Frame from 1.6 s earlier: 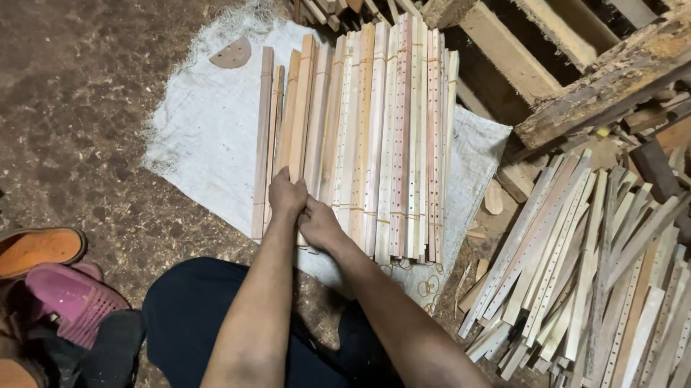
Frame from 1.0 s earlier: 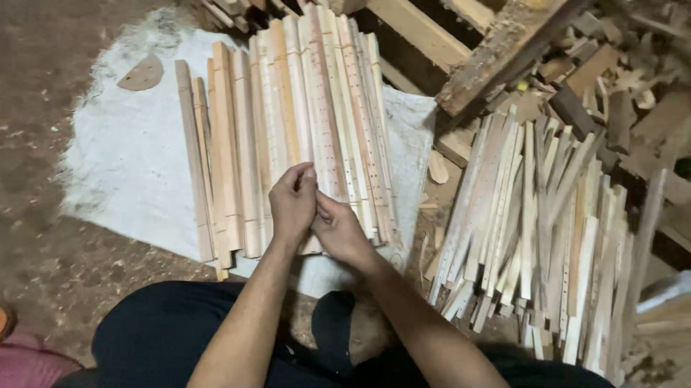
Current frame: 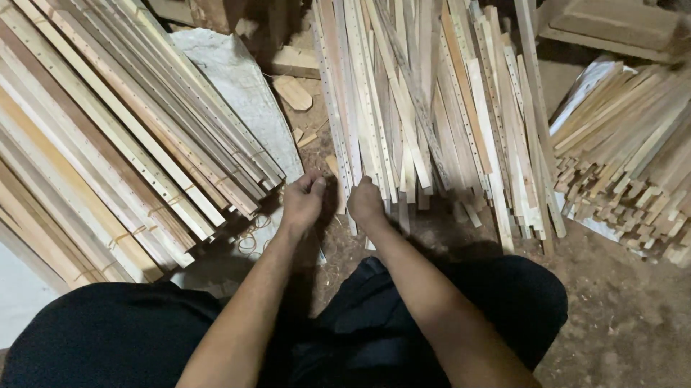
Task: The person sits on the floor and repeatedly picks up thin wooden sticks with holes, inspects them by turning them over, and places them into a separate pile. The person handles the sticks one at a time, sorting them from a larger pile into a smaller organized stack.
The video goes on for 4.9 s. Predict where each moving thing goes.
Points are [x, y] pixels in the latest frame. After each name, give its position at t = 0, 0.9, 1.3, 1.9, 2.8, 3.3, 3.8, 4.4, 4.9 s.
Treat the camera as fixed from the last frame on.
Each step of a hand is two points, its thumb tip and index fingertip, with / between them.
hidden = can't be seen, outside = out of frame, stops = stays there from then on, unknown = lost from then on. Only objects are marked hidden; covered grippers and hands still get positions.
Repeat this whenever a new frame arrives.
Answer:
pair of pinkish-grey drilled sticks: [337, 119] [295, 107] [312, 132] [313, 122] [241, 157] [235, 157] [266, 171] [284, 170] [283, 171]
tan rubber band: hidden hidden hidden hidden hidden [296, 197] [267, 159] [229, 179] [312, 150]
left hand: [321, 182]/[327, 180] [290, 167]/[295, 169] [297, 179]/[306, 185] [305, 174]/[312, 176] [209, 162]/[219, 137] [180, 156]/[184, 109] [240, 187]/[212, 115] [279, 184]/[286, 172] [281, 175]/[284, 161]
right hand: [355, 189]/[361, 189] [346, 213]/[359, 215] [322, 220]/[331, 205] [303, 243]/[302, 224] [327, 224]/[323, 223] [300, 200]/[298, 199] [275, 144]/[270, 139] [214, 141]/[193, 138] [370, 104]/[361, 108]

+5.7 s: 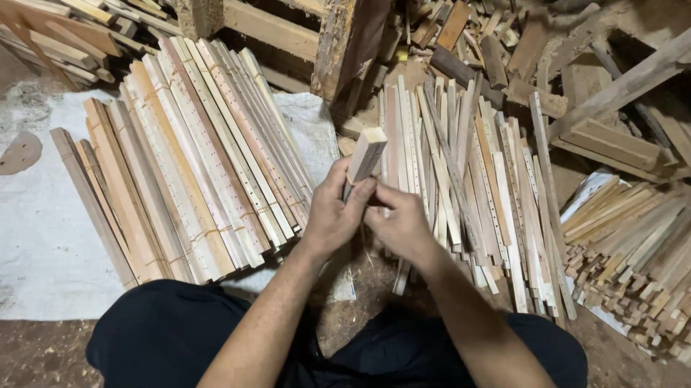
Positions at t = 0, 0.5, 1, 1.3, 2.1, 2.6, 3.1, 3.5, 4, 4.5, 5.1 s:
pair of pinkish-grey drilled sticks: [352, 194] [314, 175] [367, 185] [336, 182] [349, 194] [363, 195] [370, 194] [350, 187] [348, 184] [346, 182] [312, 152]
tan rubber band: hidden hidden hidden hidden [370, 200] [392, 174] [381, 179] [373, 183] [362, 175] [351, 166] [301, 106]
left hand: [374, 182]/[369, 159] [196, 162]/[212, 147] [378, 181]/[373, 144] [351, 174]/[351, 167] [364, 181]/[363, 165] [384, 189]/[382, 159] [391, 187]/[390, 173] [371, 184]/[367, 153] [398, 190]/[387, 184] [372, 178]/[362, 154] [314, 154]/[301, 137]
right hand: [363, 207]/[359, 183] [405, 176]/[385, 180] [368, 216]/[359, 206] [347, 236]/[345, 232] [374, 202]/[373, 201] [396, 166]/[393, 169] [404, 146]/[378, 132] [405, 203]/[399, 208] [363, 178]/[361, 181] [363, 218]/[361, 192] [332, 241]/[329, 236]

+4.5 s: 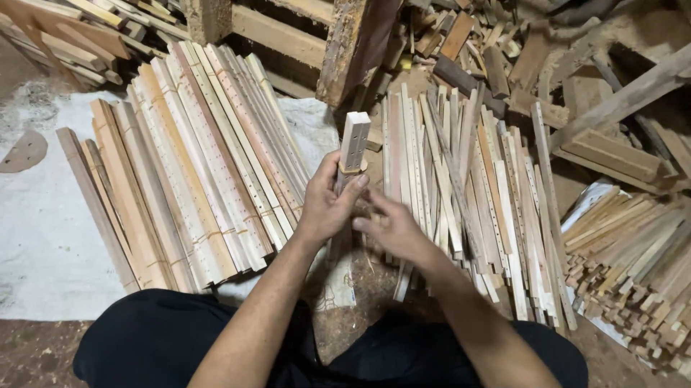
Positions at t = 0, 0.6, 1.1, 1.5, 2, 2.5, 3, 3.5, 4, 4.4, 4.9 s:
pair of pinkish-grey drilled sticks: [345, 185] [312, 155] [191, 160] [155, 186] [149, 182] [157, 192] stops
pair of cream drilled sticks: hidden hidden hidden hidden hidden [384, 166] [389, 168] [390, 178] [385, 189] [385, 183] [403, 179]
tan rubber band: [351, 170] [301, 109] [190, 113] [112, 115] [111, 120] hidden hidden hidden hidden hidden hidden
left hand: [371, 182]/[362, 158] [314, 158]/[302, 140] [211, 205]/[201, 195] [178, 235]/[173, 231] [180, 232]/[170, 229] [295, 197]/[292, 184] [359, 212]/[355, 206] [377, 227]/[377, 233] [373, 231]/[376, 233] [376, 233]/[377, 235] [383, 231]/[387, 235]
right hand: [362, 222]/[361, 195] [331, 244]/[328, 239] [224, 247]/[234, 251] [179, 256]/[192, 262] [184, 272]/[194, 272] [334, 223]/[330, 215] [388, 251]/[393, 253] [383, 244]/[384, 244] [420, 229]/[423, 228] [419, 226]/[422, 232] [409, 228]/[410, 231]

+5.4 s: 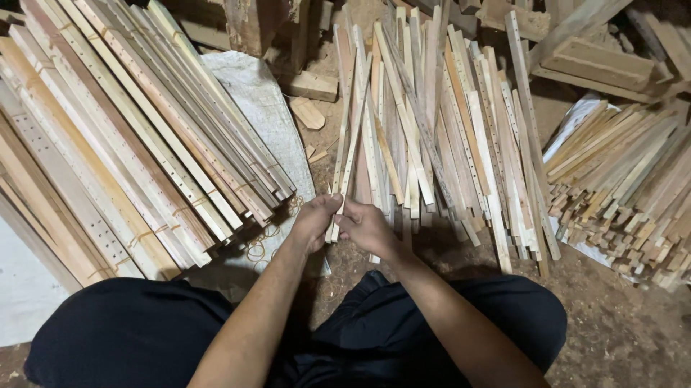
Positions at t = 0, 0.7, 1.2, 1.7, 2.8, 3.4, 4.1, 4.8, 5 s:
pair of cream drilled sticks: [348, 145] [370, 135] [251, 156] [253, 171] [233, 178] [255, 178] [260, 172] [246, 170] [245, 166]
tan rubber band: hidden hidden hidden hidden [299, 160] [281, 168] [321, 148] [250, 156] hidden
left hand: [335, 197]/[336, 202] [341, 220]/[343, 208] [262, 161]/[262, 143] [272, 179]/[259, 148] [250, 170]/[225, 126] [273, 180]/[277, 149] [280, 173]/[280, 151] [274, 161]/[245, 114] [244, 151]/[230, 124]
right hand: [342, 216]/[338, 203] [345, 169]/[349, 159] [300, 219]/[296, 196] [331, 222]/[331, 226] [309, 154]/[309, 151] [338, 95]/[310, 114] [363, 131]/[358, 142] [294, 198]/[282, 154] [288, 203]/[272, 194]

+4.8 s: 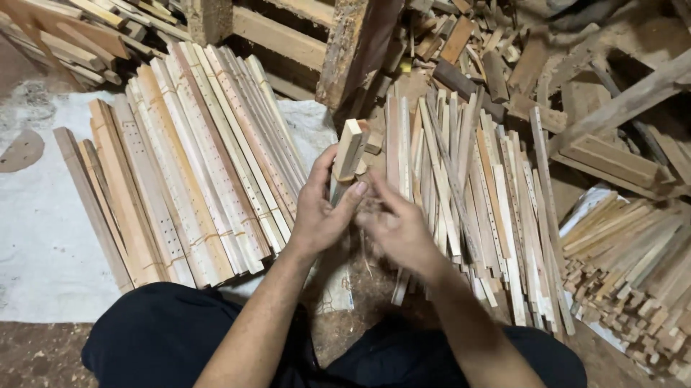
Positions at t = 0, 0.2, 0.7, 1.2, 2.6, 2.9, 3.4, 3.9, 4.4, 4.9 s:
pair of cream drilled sticks: [341, 189] [336, 186] [403, 172] [366, 190] [356, 191] [361, 197] [342, 198] [367, 201] [349, 199] [356, 194]
tan rubber band: hidden hidden hidden hidden [377, 185] [383, 187] [356, 187] [403, 179] [381, 187] [361, 188]
left hand: [365, 184]/[349, 148] [348, 174]/[340, 153] [276, 171]/[296, 178] [385, 185]/[382, 148] [368, 184]/[356, 148] [372, 195]/[381, 177] [351, 180]/[361, 169] [381, 191]/[387, 183] [366, 192]/[368, 176] [379, 191]/[365, 159]
right hand: [364, 219]/[362, 182] [350, 226]/[339, 215] [441, 166]/[432, 170] [365, 229]/[356, 223] [389, 178]/[386, 179] [393, 172]/[386, 180] [369, 183]/[374, 152] [414, 132]/[398, 131] [414, 184]/[415, 193] [364, 232]/[350, 230]

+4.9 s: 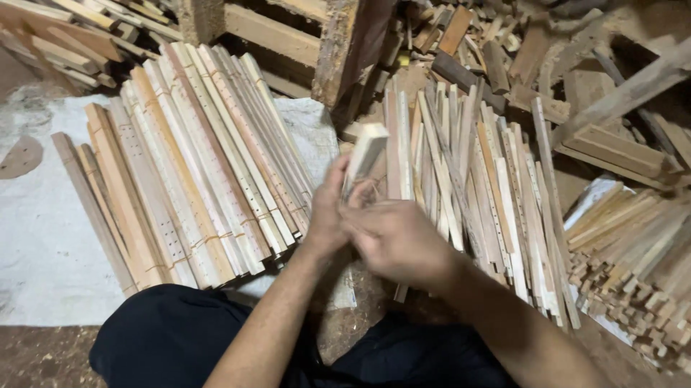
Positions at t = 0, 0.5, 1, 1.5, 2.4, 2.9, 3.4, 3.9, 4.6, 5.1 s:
pair of cream drilled sticks: [352, 189] [336, 184] [202, 143] [133, 191] [172, 200] stops
pale drilled stick: hidden hidden hidden hidden [400, 166] [410, 165] [388, 157] [377, 155] [392, 161] [394, 169]
tan rubber band: [354, 183] [341, 173] [138, 63] [89, 117] hidden hidden hidden hidden hidden hidden
left hand: [375, 185]/[360, 153] [352, 187]/[349, 176] [231, 170]/[235, 172] [158, 216]/[148, 212] [300, 201]/[294, 186] [381, 210]/[382, 204] [385, 213]/[384, 210] [355, 213]/[357, 215] [372, 211]/[374, 216] [385, 211]/[390, 219]
right hand: [358, 228]/[345, 225] [332, 234]/[333, 227] [271, 253]/[276, 230] [178, 282]/[189, 278] [368, 218]/[362, 210] [406, 239]/[418, 239] [384, 257]/[383, 244] [399, 225]/[407, 225] [409, 232]/[416, 239] [417, 220]/[402, 227]

